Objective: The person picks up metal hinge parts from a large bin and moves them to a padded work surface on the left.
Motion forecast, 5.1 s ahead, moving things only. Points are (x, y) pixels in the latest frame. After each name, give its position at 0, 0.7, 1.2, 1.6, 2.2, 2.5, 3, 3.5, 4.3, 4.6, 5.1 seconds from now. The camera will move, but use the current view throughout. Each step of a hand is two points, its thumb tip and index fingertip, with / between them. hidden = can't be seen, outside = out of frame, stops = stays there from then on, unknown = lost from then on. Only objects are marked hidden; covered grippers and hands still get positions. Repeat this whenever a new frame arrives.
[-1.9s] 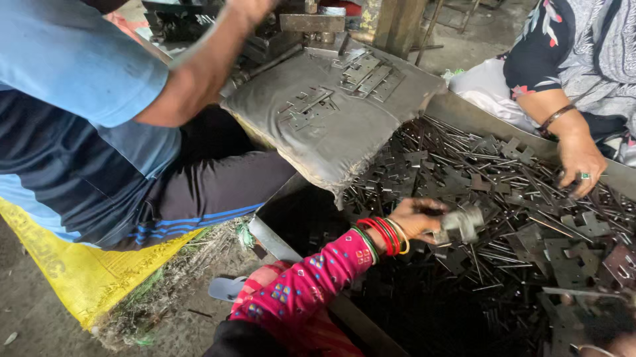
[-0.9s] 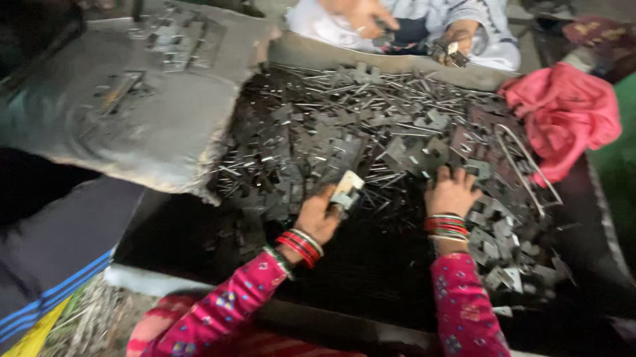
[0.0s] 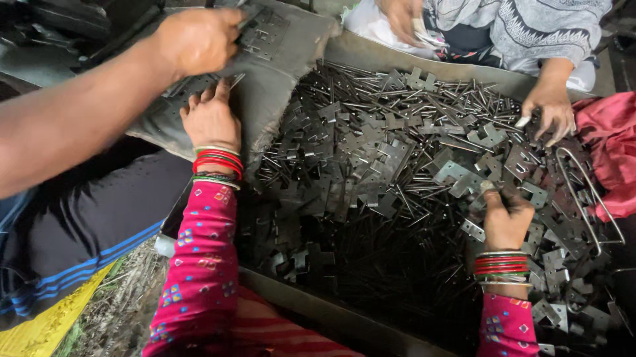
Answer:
steel hinge: (229, 85) (243, 103) stops
steel hinge: hidden hidden (378, 198) (390, 181) (399, 203) (392, 185) (309, 80) (274, 78) (227, 75) (227, 75) hidden
left hand: (225, 105)/(223, 74) (356, 202)/(361, 183) (359, 208)/(369, 181) (381, 179)/(382, 179) (398, 224)/(399, 194) (384, 191)/(384, 172) (292, 105)/(292, 85) (265, 79)/(244, 47) (367, 192)/(368, 176) (368, 194)/(366, 173) (377, 166)/(382, 159)
right hand: (488, 191)/(486, 189) (493, 191)/(477, 185) (402, 206)/(412, 195) (412, 198)/(425, 189) (416, 192)/(401, 183) (451, 205)/(468, 198) (454, 238)/(469, 211) (456, 235)/(470, 210) (433, 184)/(438, 177) (409, 213)/(410, 196) (475, 184)/(464, 179)

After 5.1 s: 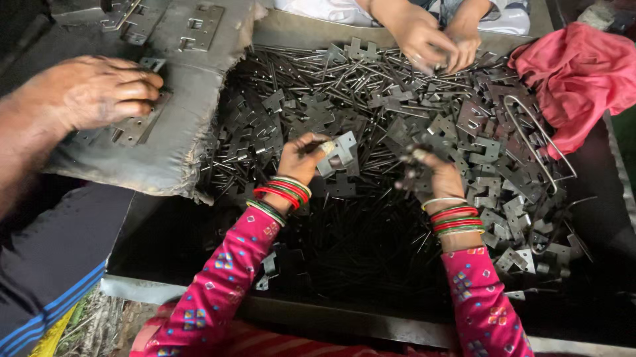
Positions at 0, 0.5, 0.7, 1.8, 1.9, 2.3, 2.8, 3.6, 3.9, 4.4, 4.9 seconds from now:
steel hinge: (338, 154) (368, 160) (349, 157) (166, 74) (162, 72) (156, 80) stops
steel hinge: hidden hidden hidden hidden hidden hidden hidden (335, 187) (341, 174) (345, 174) (343, 189)
hinge leaves with pin: hidden hidden hidden hidden hidden (466, 157) (396, 181) (471, 153) (424, 169) (409, 176) (418, 171)
left hand: (326, 149)/(330, 141) (359, 182)/(359, 167) (341, 169)/(338, 156) (143, 62)/(136, 53) (140, 46)/(136, 46) (342, 145)/(338, 141) (346, 161)/(340, 155) (321, 169)/(331, 175) (327, 174)/(333, 163) (342, 180)/(344, 170) (338, 196)/(338, 185)
right hand: (425, 148)/(415, 145) (391, 154)/(372, 160) (399, 176)/(421, 172) (421, 181)/(443, 177) (422, 180)/(445, 173) (490, 143)/(470, 137) (381, 189)/(401, 178) (473, 142)/(469, 136) (423, 159)/(417, 154) (397, 166)/(385, 163) (407, 181)/(423, 172)

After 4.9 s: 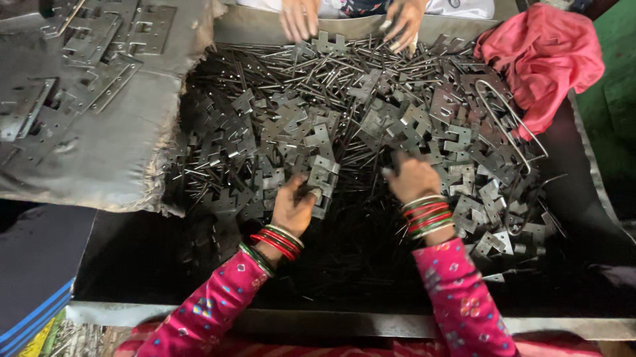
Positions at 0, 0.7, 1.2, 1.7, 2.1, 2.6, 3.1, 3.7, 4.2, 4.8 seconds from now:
steel hinge: (321, 185) (322, 187) (322, 188) (321, 191) (322, 190) (321, 179) (357, 245) (185, 79) (96, 126) (96, 126)
hinge leaves with pin: (395, 162) (399, 154) (386, 159) (365, 167) (362, 173) stops
left hand: (316, 192)/(316, 182) (318, 195)/(316, 181) (316, 197)/(316, 184) (316, 199)/(314, 187) (316, 197)/(314, 184) (311, 189)/(307, 175) (335, 253)/(344, 246) (163, 123)/(164, 104) (245, 130)/(241, 115) (328, 152)/(325, 151)
right hand: (384, 172)/(399, 162) (382, 156)/(387, 156) (365, 172)/(368, 167) (360, 174)/(360, 177) (358, 179)/(364, 177) (354, 183)/(360, 179) (354, 181)/(360, 175) (355, 182)/(362, 178) stops

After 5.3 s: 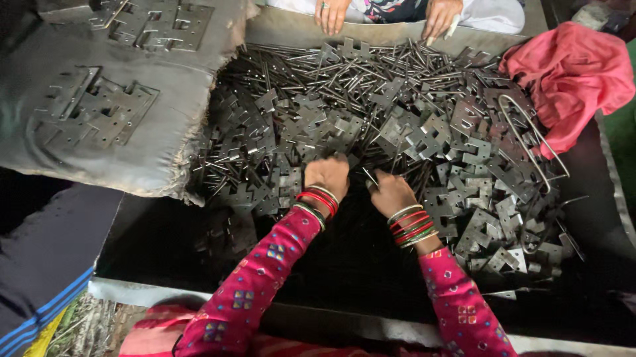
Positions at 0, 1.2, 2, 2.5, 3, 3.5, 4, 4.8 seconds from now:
bent wire rake: (533, 140) (533, 140) (533, 140) (533, 140) (533, 140) (533, 140) (583, 180) (577, 165)
steel hinge: (336, 156) (251, 77) hidden hidden hidden hidden hidden hidden
left hand: (345, 177)/(338, 168) (242, 112)/(232, 103) (343, 289)/(338, 273) (328, 273)/(322, 257) (327, 272)/(318, 263) (345, 269)/(333, 265) (344, 276)/(331, 271) (341, 269)/(331, 261)
right hand: (369, 182)/(375, 176) (362, 172)/(352, 169) (354, 190)/(355, 182) (352, 176)/(358, 169) (516, 186)/(532, 195) (531, 226)/(557, 230) (574, 197)/(598, 191) (529, 212)/(604, 205)

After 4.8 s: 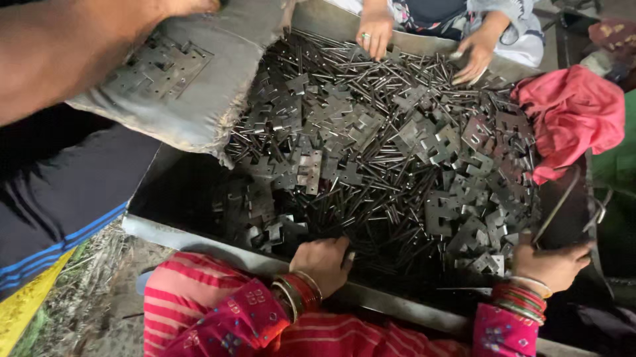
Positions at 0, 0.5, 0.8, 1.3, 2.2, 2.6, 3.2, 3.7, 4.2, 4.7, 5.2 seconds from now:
bent wire rake: (574, 208) (385, 192) (308, 163) (325, 218) (326, 201) (355, 211) (387, 243) (338, 213) (322, 213) (422, 228) (385, 175)
left hand: (353, 257)/(343, 249) (354, 260)/(343, 254) (353, 259)/(342, 256) (355, 268)/(345, 261) (356, 266)/(346, 261) (355, 261)/(344, 259) (353, 262)/(342, 257) (357, 266)/(346, 260) stops
right hand: (524, 241)/(592, 247) (397, 235)/(418, 198) (326, 194)/(339, 157) (371, 232)/(341, 198) (364, 232)/(350, 188) (394, 249)/(384, 203) (434, 292)/(425, 238) (377, 247)/(373, 200) (365, 249)/(347, 196) (456, 264)/(454, 209) (384, 208)/(405, 169)

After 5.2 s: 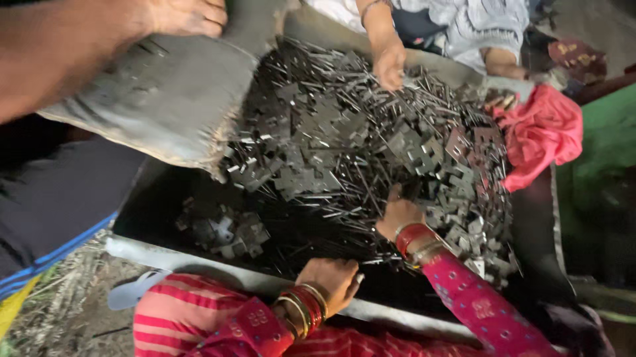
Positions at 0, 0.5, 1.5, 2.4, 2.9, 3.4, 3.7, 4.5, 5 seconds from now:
bent wire rake: (383, 183) (395, 272) (241, 190) (394, 204) (235, 171) (311, 169) (393, 207) (406, 235) (372, 215)
left hand: (360, 279)/(349, 276) (363, 275)/(351, 273) (84, 41)/(82, 52) (320, 241)/(317, 233) (367, 287)/(362, 277) (366, 288)/(358, 278) (361, 282)/(350, 276) (369, 286)/(362, 278) (346, 247)/(350, 237)
right hand: (383, 216)/(403, 179) (426, 322)/(435, 266) (283, 215)/(254, 182) (431, 247)/(424, 196) (280, 180)/(266, 147) (367, 190)/(348, 155) (426, 250)/(426, 209) (409, 286)/(410, 269) (389, 272)/(389, 263)

